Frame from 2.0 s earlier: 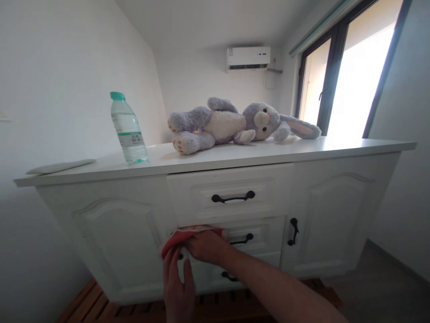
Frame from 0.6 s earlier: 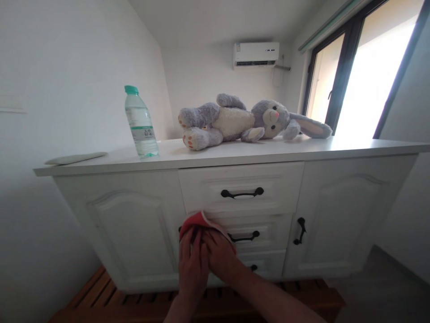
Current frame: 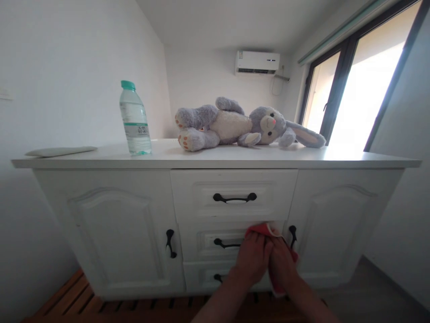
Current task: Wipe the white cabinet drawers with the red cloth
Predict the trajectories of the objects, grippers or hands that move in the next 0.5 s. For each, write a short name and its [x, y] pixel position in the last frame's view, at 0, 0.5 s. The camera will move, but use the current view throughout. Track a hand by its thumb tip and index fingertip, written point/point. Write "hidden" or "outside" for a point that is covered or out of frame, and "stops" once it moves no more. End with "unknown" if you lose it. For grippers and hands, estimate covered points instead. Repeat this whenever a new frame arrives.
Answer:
red cloth with white trim: [270, 234] [226, 260]
left hand: [267, 245]/[266, 238] [217, 271]/[221, 259]

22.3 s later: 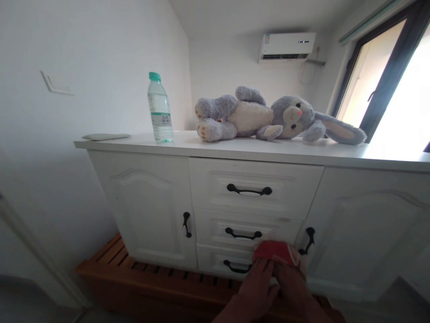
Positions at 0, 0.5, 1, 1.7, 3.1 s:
red cloth with white trim: [276, 253] [209, 222] [275, 232] [230, 242] [279, 307]
left hand: [279, 286]/[274, 258] [202, 249]/[198, 232] [270, 245]/[267, 235] [222, 251]/[225, 240] [234, 262]/[234, 271]

